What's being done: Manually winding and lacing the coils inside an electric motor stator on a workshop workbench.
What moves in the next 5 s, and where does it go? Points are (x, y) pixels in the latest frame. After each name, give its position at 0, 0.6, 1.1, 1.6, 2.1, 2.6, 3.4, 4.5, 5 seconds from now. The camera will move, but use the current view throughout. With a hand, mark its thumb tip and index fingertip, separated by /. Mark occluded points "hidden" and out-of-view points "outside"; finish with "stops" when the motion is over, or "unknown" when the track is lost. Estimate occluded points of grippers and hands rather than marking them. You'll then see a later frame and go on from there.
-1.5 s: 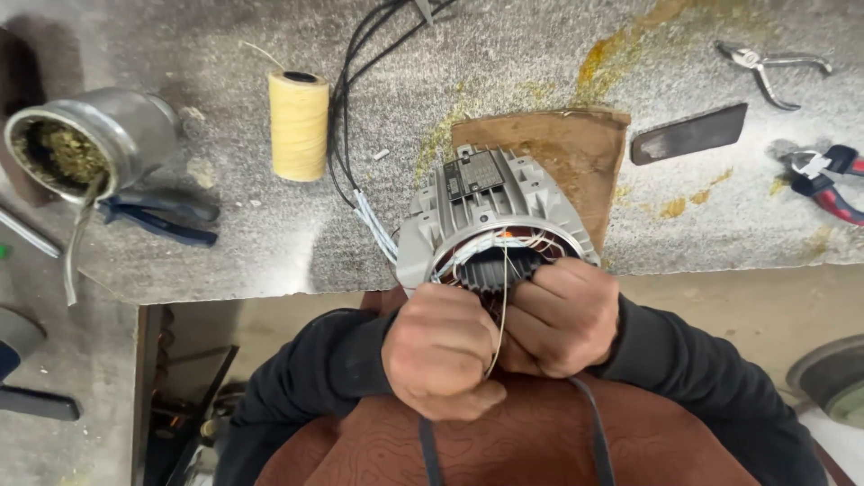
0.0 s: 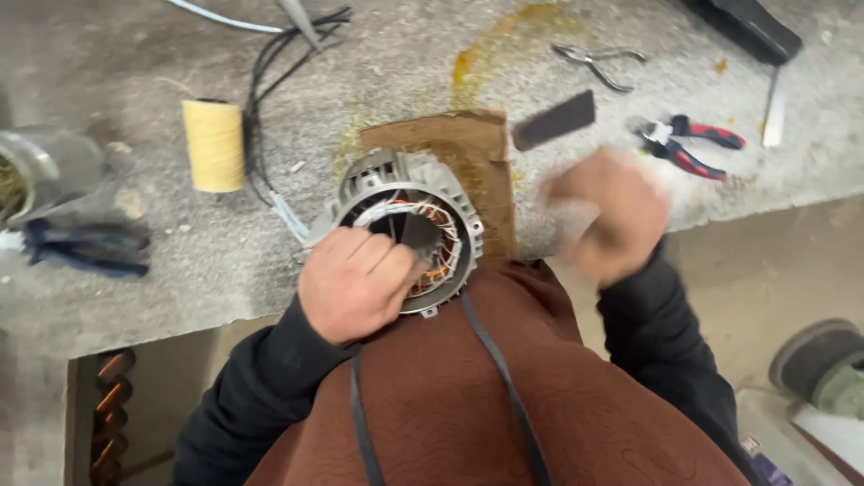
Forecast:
grey electric motor stator: (402, 232) (379, 226) (366, 221) (363, 216) (368, 212) (386, 204) (395, 199) (383, 200) (379, 197)
flat dark wedge tool: (555, 120) (491, 218) hidden hidden hidden (601, 276) (548, 182) stops
cream lacing thread: (396, 229) (369, 264) (375, 250) (369, 246) (368, 242) (371, 234) (390, 288) (373, 283) (373, 281)
left hand: (424, 269)/(403, 270) (413, 261)/(391, 257) (400, 272)/(388, 272) (400, 278)/(400, 263) (391, 282)/(389, 270) (415, 257)/(394, 249) (439, 284)/(411, 268) (415, 275)/(395, 271) (405, 273)/(390, 276)
right hand: (542, 204)/(537, 196) (514, 202)/(508, 187) (439, 201)/(432, 183) (416, 198)/(430, 187) (419, 218)/(436, 209) (595, 271)/(602, 254) (476, 218)/(421, 200) (430, 249)/(413, 204) (429, 242)/(407, 203)

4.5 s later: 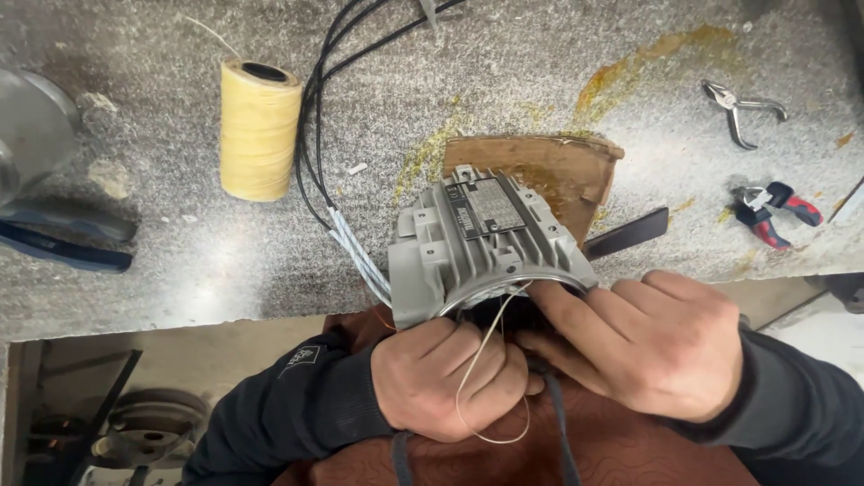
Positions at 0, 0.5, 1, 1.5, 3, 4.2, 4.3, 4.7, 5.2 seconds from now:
grey electric motor stator: (489, 257) (482, 250) (474, 257) (484, 256) (513, 348) (532, 321) (529, 323) (542, 326) (549, 326)
cream lacing thread: (473, 362) (472, 358) (460, 355) (460, 352) (460, 348) (536, 324) (538, 320) (579, 303) (560, 315)
left hand: (525, 362)/(502, 354) (513, 357)/(495, 357) (520, 365)/(497, 351) (510, 362)/(495, 351) (532, 369)/(488, 379) (551, 330)/(508, 325) (574, 320)/(528, 312) (644, 297)/(631, 280) (567, 315)/(587, 301)
right hand: (539, 328)/(538, 283) (538, 319)/(527, 275) (534, 294)/(507, 262) (585, 348)/(558, 326) (571, 296)/(585, 304) (515, 350)/(542, 336) (503, 343)/(538, 333) (509, 322)/(540, 321) (515, 324)/(542, 327)

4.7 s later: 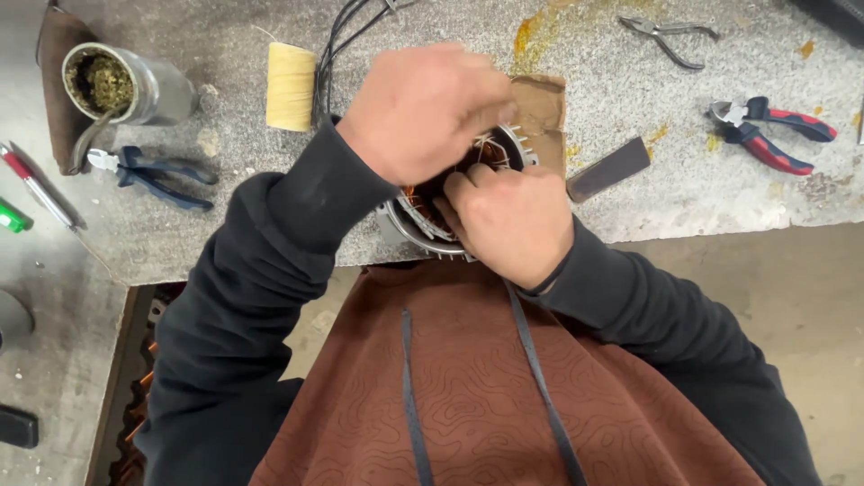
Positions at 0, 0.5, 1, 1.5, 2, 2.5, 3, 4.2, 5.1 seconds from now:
grey electric motor stator: (456, 182) (456, 173) (428, 189) (418, 176) (412, 172) (410, 172) (420, 163) (410, 154) (442, 146)
cream lacing thread: (479, 153) (462, 160) (448, 174) (441, 170) (432, 166) (427, 165) (446, 174) (439, 177) (436, 161)
left hand: (509, 111)/(497, 104) (440, 120)/(448, 101) (463, 135)/(470, 115) (411, 116)/(430, 91) (420, 118)/(444, 95) (424, 119)/(447, 103) (382, 139)/(391, 110) (394, 149)/(391, 151) (418, 119)/(414, 113)
right hand: (440, 200)/(470, 202) (447, 204)/(471, 206) (445, 218)/(459, 195) (450, 197)/(474, 187) (443, 196)/(464, 184) (437, 191)/(459, 185) (448, 189)/(462, 179) (445, 228)/(468, 207) (443, 245)/(449, 229)

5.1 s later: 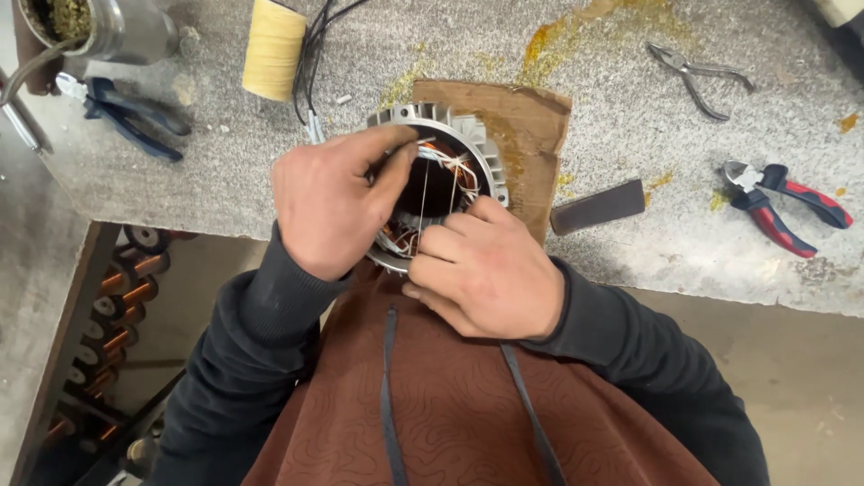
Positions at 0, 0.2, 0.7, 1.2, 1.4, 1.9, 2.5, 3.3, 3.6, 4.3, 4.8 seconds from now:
grey electric motor stator: (432, 182) (432, 191) (427, 198) (421, 200) (425, 197) (418, 190) (404, 193) (375, 166) (371, 159) (372, 145) (380, 146)
cream lacing thread: (424, 196) (428, 199) (447, 205) (430, 228) (411, 230) (383, 253) (400, 229) (410, 253) (441, 226) (392, 206) (398, 227)
left hand: (408, 147)/(405, 134) (413, 147)/(411, 133) (405, 162)/(413, 146) (412, 170)/(424, 148) (420, 166)/(430, 150) (412, 160)/(416, 158) (401, 165)/(395, 152) (393, 248)/(393, 221) (375, 246)/(352, 234) (359, 258)/(339, 249) (348, 281)/(310, 259)
right hand: (416, 294)/(425, 281) (417, 304)/(438, 287) (449, 327)/(490, 302) (422, 325)/(440, 307) (399, 331)/(401, 308) (390, 295)/(381, 279) (398, 323)/(387, 311) (487, 381)/(435, 325) (454, 270)/(464, 267) (363, 227)/(364, 188) (358, 240)/(375, 221)

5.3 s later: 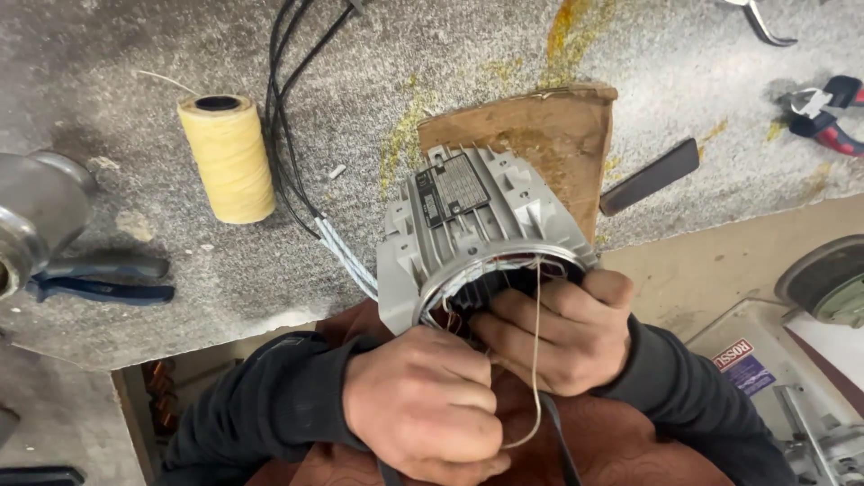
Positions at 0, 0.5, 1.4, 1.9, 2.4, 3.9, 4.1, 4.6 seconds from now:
grey electric motor stator: (483, 240) (477, 246) (443, 243) (424, 241) (485, 220) (464, 259) (474, 246) (484, 258)
cream lacing thread: (536, 351) (533, 348) (479, 266) (467, 261) (490, 272) (479, 284) (481, 298) (499, 301)
left hand: (505, 463)/(444, 436) (500, 441)/(445, 423) (574, 385)/(547, 373) (570, 372)/(548, 364) (564, 400)/(531, 394) (556, 409)/(514, 406) (557, 402)/(515, 403) (565, 402)/(521, 408)
right hand: (491, 337)/(482, 312) (495, 345)/(494, 330) (486, 191)/(492, 182) unknown

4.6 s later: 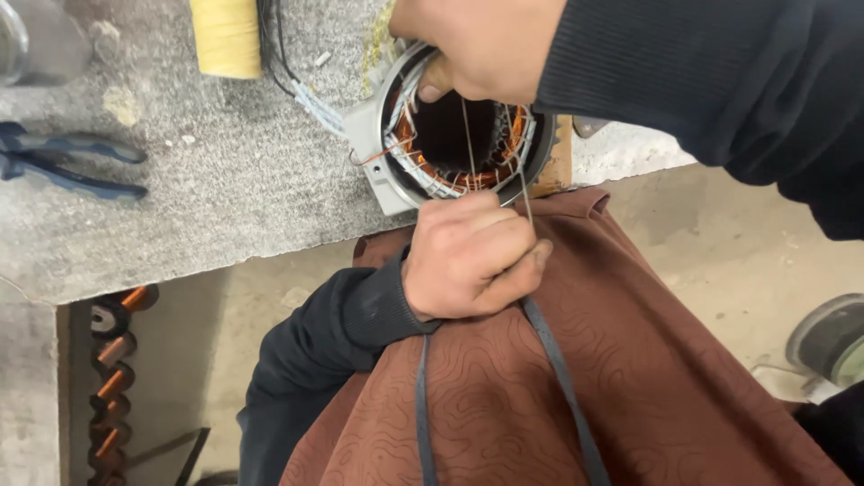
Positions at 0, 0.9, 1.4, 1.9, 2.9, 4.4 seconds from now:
grey electric motor stator: (452, 119) (442, 115) (441, 104) (438, 109) (509, 84) (515, 51)
cream lacing thread: (470, 142) (460, 138) (462, 126) (452, 136) (598, 101) (503, 135)
left hand: (545, 242)/(503, 257) (542, 234)/(506, 252) (554, 224)/(527, 239) (548, 244)/(529, 246) (633, 195)/(620, 189) (546, 122)/(562, 72)
right hand: (425, 89)/(404, 32) (433, 69)/(429, 20) unknown

